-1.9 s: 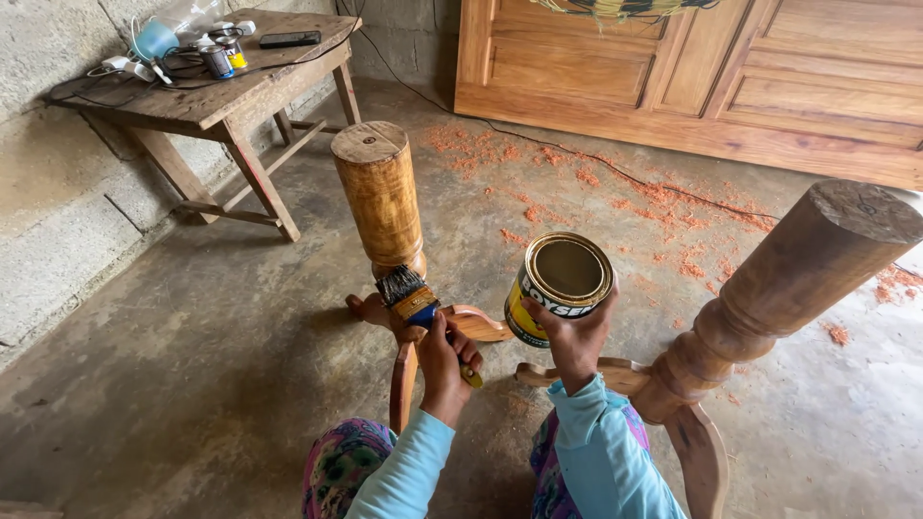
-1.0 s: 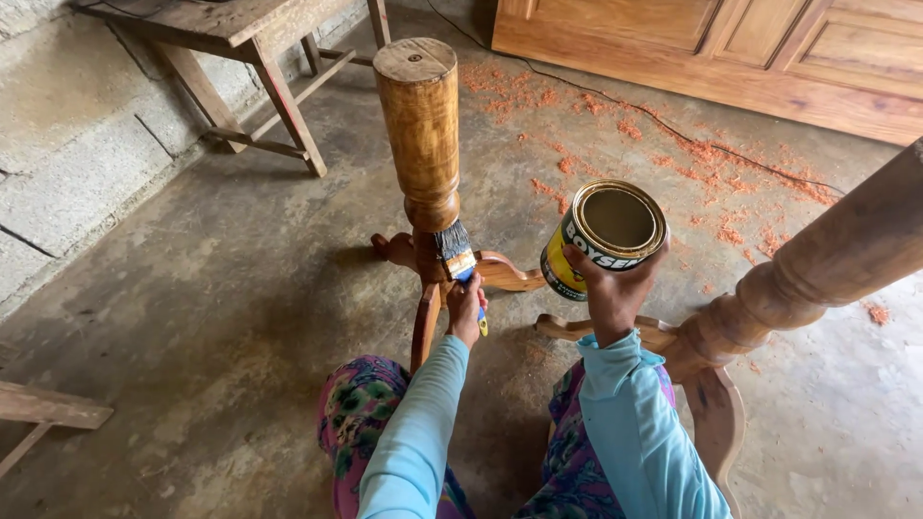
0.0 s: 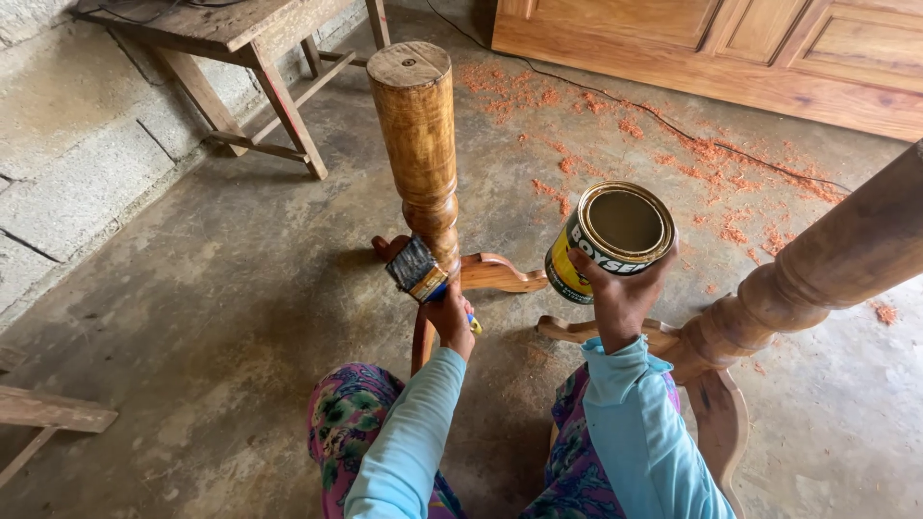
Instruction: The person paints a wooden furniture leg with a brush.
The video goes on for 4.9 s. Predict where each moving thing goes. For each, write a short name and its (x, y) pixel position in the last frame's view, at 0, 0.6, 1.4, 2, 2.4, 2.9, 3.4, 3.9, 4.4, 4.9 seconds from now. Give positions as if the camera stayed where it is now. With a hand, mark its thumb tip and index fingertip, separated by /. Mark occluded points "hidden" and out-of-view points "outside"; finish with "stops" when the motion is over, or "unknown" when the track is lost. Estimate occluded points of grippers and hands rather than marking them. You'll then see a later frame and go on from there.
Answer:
paintbrush with blue and yellow handle: (431, 287) (450, 286) (446, 276) (458, 282) (440, 284) (442, 276) (451, 279) (468, 277) (395, 267) (471, 266)
left hand: (463, 280)/(461, 287) (476, 288)/(474, 301) (465, 278)/(460, 290) (478, 287)/(470, 298) (466, 282)/(460, 298) (460, 273)/(462, 285) (477, 283)/(469, 299) (487, 280)/(478, 299) (417, 260)/(423, 283) (494, 278)/(486, 293)

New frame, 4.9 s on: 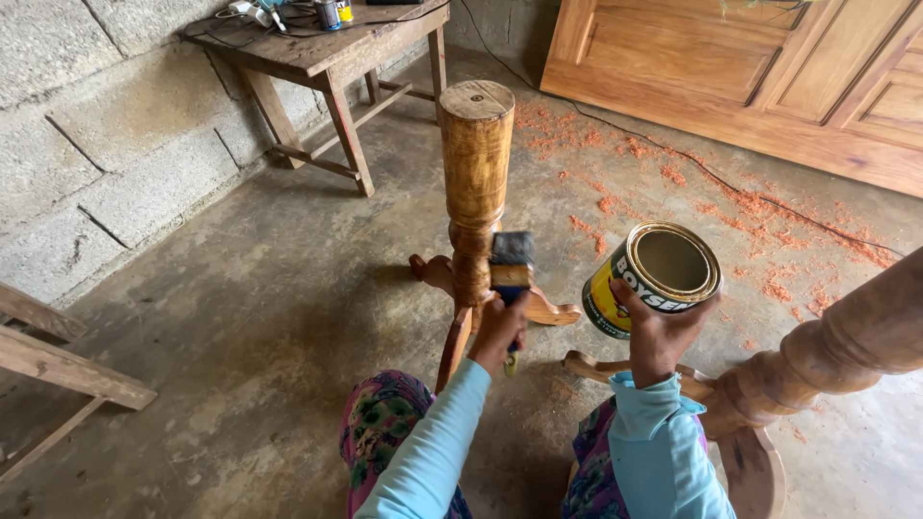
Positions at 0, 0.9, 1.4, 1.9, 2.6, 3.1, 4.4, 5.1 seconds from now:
paintbrush with blue and yellow handle: (511, 285) (509, 296) (431, 269) (518, 275) (490, 266) (480, 269) (440, 255) (505, 282)
open Boysen varnish can: (652, 281) (643, 279) (645, 282) (643, 282) (647, 282) (650, 284) (637, 282) (620, 277)
left hand: (532, 300)/(523, 313) (527, 298)/(515, 317) (457, 265)/(460, 285) (529, 277)/(537, 296) (503, 265)/(515, 289) (488, 268)/(496, 289) (441, 256)/(445, 278) (516, 283)/(513, 309)
right hand: (618, 285)/(695, 264) (609, 285)/(685, 261) (611, 286)/(686, 263) (609, 286)/(684, 262) (610, 288)/(686, 264) (614, 291)/(689, 266) (607, 289)/(677, 266) (589, 285)/(659, 256)

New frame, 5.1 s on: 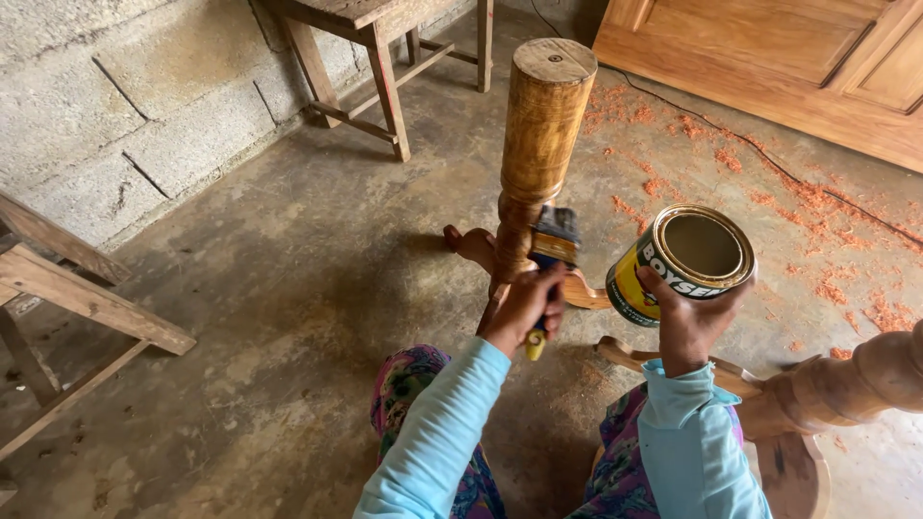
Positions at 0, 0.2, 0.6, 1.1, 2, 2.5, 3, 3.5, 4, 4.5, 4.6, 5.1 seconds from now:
paintbrush with blue and yellow handle: (549, 262) (560, 258) (428, 241) (572, 264) (563, 264) (485, 251) (561, 277) (511, 274) (505, 274) (514, 277) (514, 281) (527, 291)
open Boysen varnish can: (679, 265) (687, 264) (709, 265) (706, 266) (709, 270) (716, 272) (710, 274) (707, 276) (716, 274) (709, 272) stops
left hand: (561, 265)/(555, 291) (571, 261)/(566, 286) (440, 236)/(450, 255) (583, 265)/(582, 291) (572, 260)/(581, 289) (495, 247)/(511, 269) (567, 273)/(573, 297) (518, 270)/(530, 290) (516, 267)/(524, 287) (521, 273)/(526, 291) (528, 280)/(533, 299) (543, 292)/(545, 310)
right hand: (644, 272)/(726, 246) (651, 271)/(733, 247) (673, 269)/(756, 252) (669, 271)/(757, 253) (669, 274)/(758, 253) (675, 277)/(765, 257) (672, 276)/(760, 256) (673, 280)/(758, 261) (681, 276)/(770, 260) (671, 276)/(759, 259) stops

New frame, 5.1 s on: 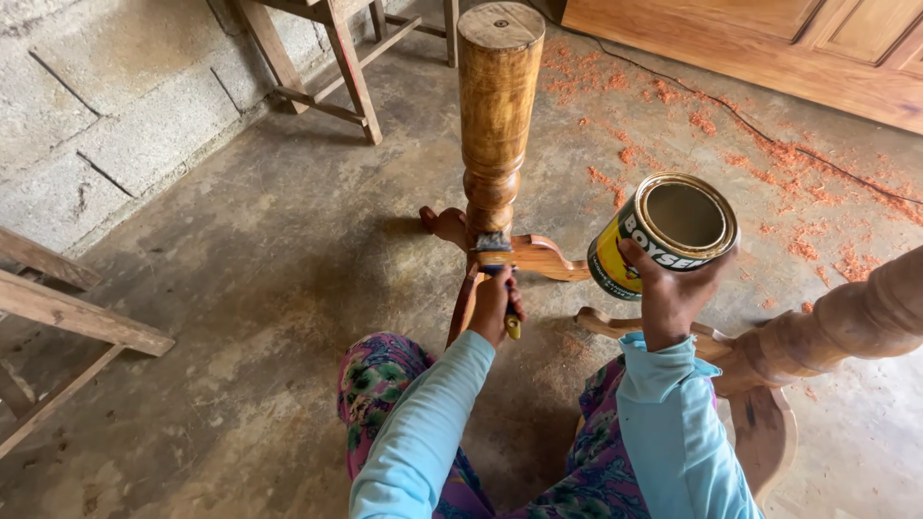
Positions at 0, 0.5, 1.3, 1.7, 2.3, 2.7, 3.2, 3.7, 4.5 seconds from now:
paintbrush with blue and yellow handle: (496, 268) (503, 272) (439, 235) (544, 254) (470, 230) (481, 242) (494, 248) (463, 240) (406, 250)
left hand: (512, 268)/(515, 285) (512, 267)/(516, 284) (453, 234)/(472, 251) (549, 253)/(551, 278) (474, 227)/(486, 250) (488, 242)/(500, 268) (500, 246)/(505, 266) (469, 239)/(479, 259) (412, 239)/(428, 251)

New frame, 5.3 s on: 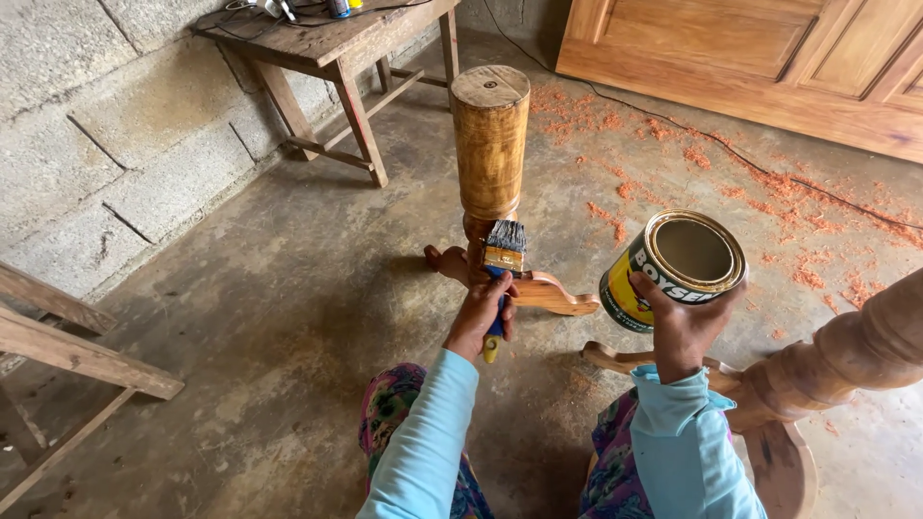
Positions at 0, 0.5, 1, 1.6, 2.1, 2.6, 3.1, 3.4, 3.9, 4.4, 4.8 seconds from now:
paintbrush with blue and yellow handle: (500, 272) (462, 269) (538, 286) (491, 272) (490, 271) (472, 259) (505, 272) (408, 252) (486, 257) stops
left hand: (506, 273)/(511, 295) (479, 271)/(492, 286) (542, 290)/(544, 308) (505, 279)/(512, 284) (503, 276)/(505, 281) (485, 265)/(489, 280) (509, 275)/(510, 293) (418, 253)/(440, 269) (491, 259)/(497, 287) (492, 254)/(506, 283) (498, 262)/(502, 289)

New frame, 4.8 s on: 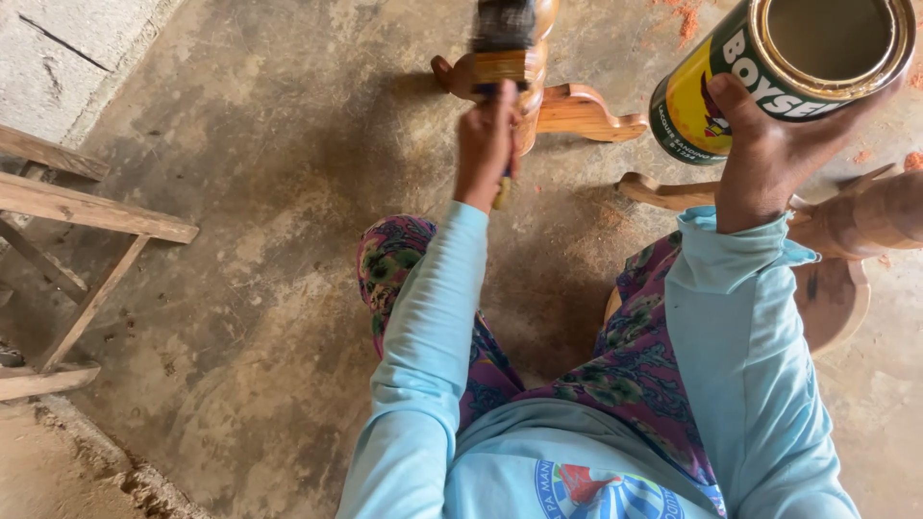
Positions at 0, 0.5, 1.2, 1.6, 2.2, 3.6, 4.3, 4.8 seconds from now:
paintbrush with blue and yellow handle: (500, 84) (486, 111) (430, 94) (517, 133) (512, 107) (522, 118) (461, 109) (528, 128)
open Boysen varnish can: (774, 72) (776, 65) (796, 66) (786, 63) (786, 53) (795, 73) (806, 72) (798, 75)
left hand: (516, 88)/(521, 127) (478, 109)/(496, 138) (438, 97)/(464, 123) (525, 129)/(531, 159) (517, 108)/(525, 138) (527, 122)/(539, 149) (468, 116)/(493, 135) (537, 134)/(545, 157)
right hand: (722, 105)/(870, 43) (722, 98)/(872, 35) (739, 108)/(896, 44) (726, 101)/(877, 34) (723, 95)/(872, 30) (720, 91)/(883, 36) (727, 93)/(894, 38) (725, 94)/(887, 35)

